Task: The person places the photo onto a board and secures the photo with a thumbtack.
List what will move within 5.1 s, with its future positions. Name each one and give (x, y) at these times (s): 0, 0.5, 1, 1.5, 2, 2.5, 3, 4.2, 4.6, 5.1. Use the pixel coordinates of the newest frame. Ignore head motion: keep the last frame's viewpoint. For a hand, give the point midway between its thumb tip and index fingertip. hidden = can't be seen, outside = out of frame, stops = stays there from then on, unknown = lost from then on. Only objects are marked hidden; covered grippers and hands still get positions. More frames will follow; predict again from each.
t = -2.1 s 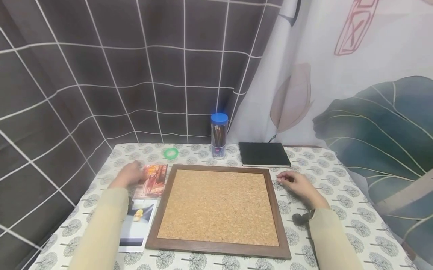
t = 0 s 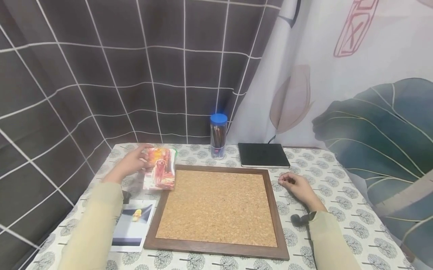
dog photo with autumn leaves: (160, 168) (177, 177) (189, 184) (193, 188) stops
small thumbtack: hidden hidden hidden hidden hidden hidden hidden (237, 161) (205, 169) (195, 176)
left hand: (154, 157) (174, 165) (186, 172) (190, 176) (190, 179) stops
right hand: (283, 182) (283, 182) (283, 182) (282, 182) (283, 182) (283, 181) (283, 181) (240, 162) (207, 171) (197, 176)

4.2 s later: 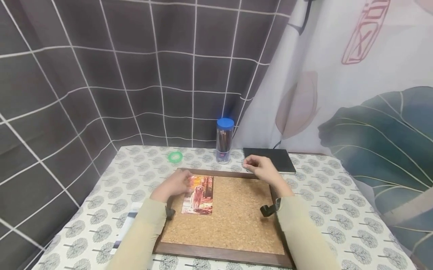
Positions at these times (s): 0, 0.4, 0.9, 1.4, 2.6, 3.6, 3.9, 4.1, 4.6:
small thumbtack: (244, 165) (211, 173) (200, 179) stops
right hand: (246, 166) (213, 174) (202, 180) stops

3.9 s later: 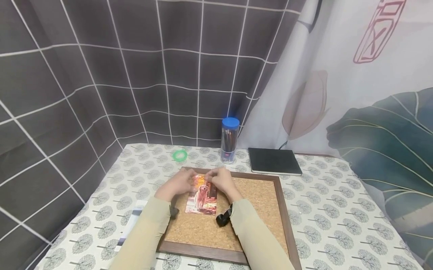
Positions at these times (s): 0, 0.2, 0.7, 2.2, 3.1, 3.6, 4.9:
white-bordered photo of a yellow figure: (131, 224) (131, 224) (131, 224) (131, 224) (131, 224) (131, 224) (139, 232)
left hand: (200, 185) (200, 185) (199, 185) (199, 185) (179, 176) (143, 202) (140, 213)
right hand: (207, 179) (207, 179) (208, 179) (208, 179) (227, 174) (282, 192) (303, 207)

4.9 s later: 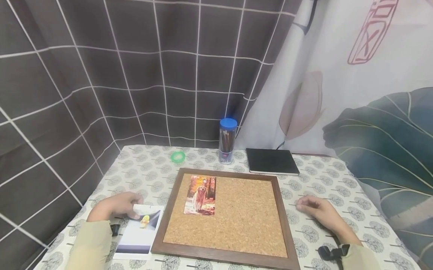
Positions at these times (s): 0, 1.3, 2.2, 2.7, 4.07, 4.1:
white-bordered photo of a yellow figure: (139, 230) (139, 226) (150, 198) (196, 185) (237, 198) (237, 198)
left hand: (139, 215) (141, 209) (145, 175) (185, 166) (229, 185) (229, 185)

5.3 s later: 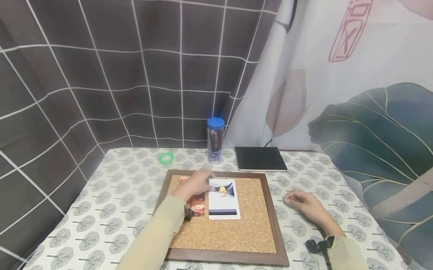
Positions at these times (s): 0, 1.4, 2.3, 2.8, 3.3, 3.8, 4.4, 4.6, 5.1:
small thumbtack: hidden (271, 186) (224, 177) (223, 181) stops
right hand: (288, 201) (275, 187) (226, 177) (226, 183) stops

